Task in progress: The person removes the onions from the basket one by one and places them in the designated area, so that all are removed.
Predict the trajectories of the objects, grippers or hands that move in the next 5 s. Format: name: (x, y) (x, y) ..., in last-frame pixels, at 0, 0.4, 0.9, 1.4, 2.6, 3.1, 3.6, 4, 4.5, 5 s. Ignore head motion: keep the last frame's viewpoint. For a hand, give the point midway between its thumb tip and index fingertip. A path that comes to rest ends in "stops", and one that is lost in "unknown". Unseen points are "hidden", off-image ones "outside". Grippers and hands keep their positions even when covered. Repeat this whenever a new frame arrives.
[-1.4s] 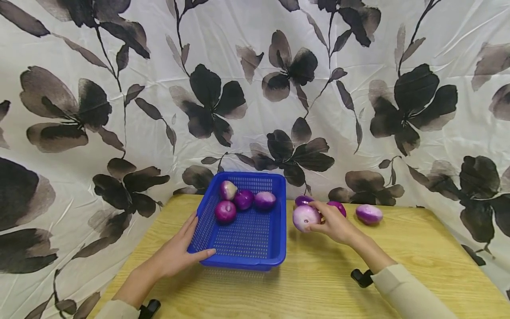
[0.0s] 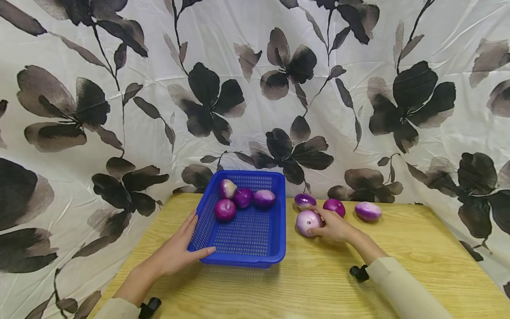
oval purple and white onion: (265, 198) (265, 198) (265, 198) (265, 198) (261, 204) (262, 197) (294, 204) (328, 212) (343, 219) (340, 228)
right hand: (300, 218) (301, 213) (278, 202) (255, 195) (253, 206) (254, 198) (284, 203) (316, 212) (332, 217) (329, 225)

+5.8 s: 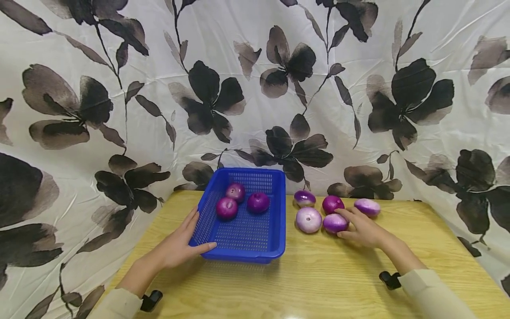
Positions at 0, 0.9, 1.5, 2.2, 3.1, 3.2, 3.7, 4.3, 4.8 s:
dark purple onion: (258, 203) (258, 203) (258, 203) (258, 202) (258, 207) (258, 207) (255, 198) (276, 204) (307, 210)
right hand: (327, 221) (323, 212) (273, 202) (249, 201) (248, 206) (248, 206) (245, 197) (266, 203) (296, 210)

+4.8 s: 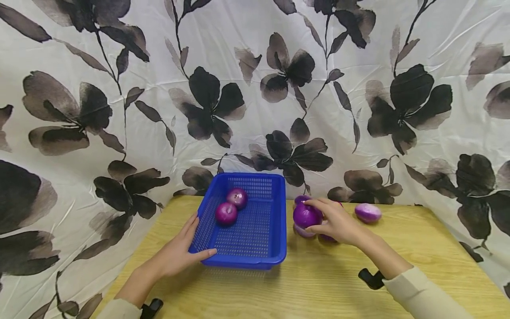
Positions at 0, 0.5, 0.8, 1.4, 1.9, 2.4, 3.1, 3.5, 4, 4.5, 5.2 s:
dark purple onion: (307, 215) (335, 218) (348, 219) (362, 225) (367, 230) stops
right hand: (296, 215) (323, 217) (336, 218) (349, 224) (355, 229) (357, 228) (356, 223) (330, 218) (294, 211) (263, 203) (225, 195)

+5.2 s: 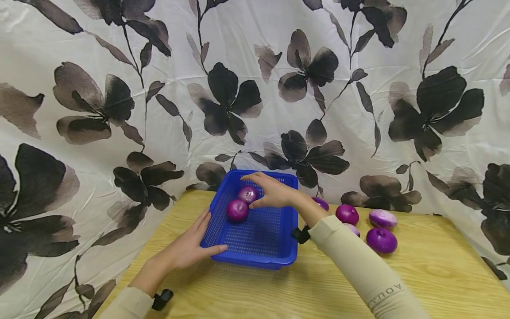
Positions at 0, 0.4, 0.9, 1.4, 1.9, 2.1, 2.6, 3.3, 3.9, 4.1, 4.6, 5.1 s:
round magenta onion: (237, 210) (237, 210) (237, 210) (233, 218) (233, 216) (236, 209) (255, 197) (300, 219) (317, 234) (320, 242) (323, 256) (326, 258)
right hand: (238, 192) (234, 200) (229, 210) (226, 216) (226, 215) (229, 208) (247, 197) (288, 217) (305, 233) (308, 240) (311, 256) (312, 255)

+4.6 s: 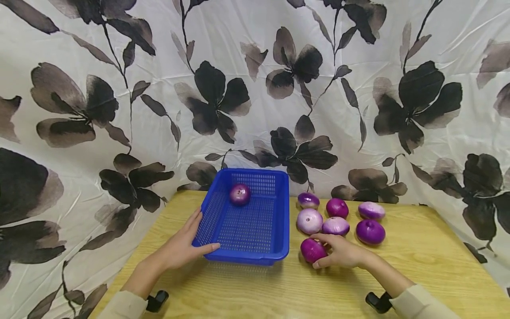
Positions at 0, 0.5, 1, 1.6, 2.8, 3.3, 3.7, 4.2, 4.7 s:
small purple and cream onion: (240, 194) (240, 194) (240, 194) (240, 194) (239, 194) (229, 206) (228, 199) (251, 191) (289, 211)
right hand: (302, 251) (303, 250) (307, 247) (289, 221) (231, 192) (220, 205) (219, 199) (239, 190) (276, 208)

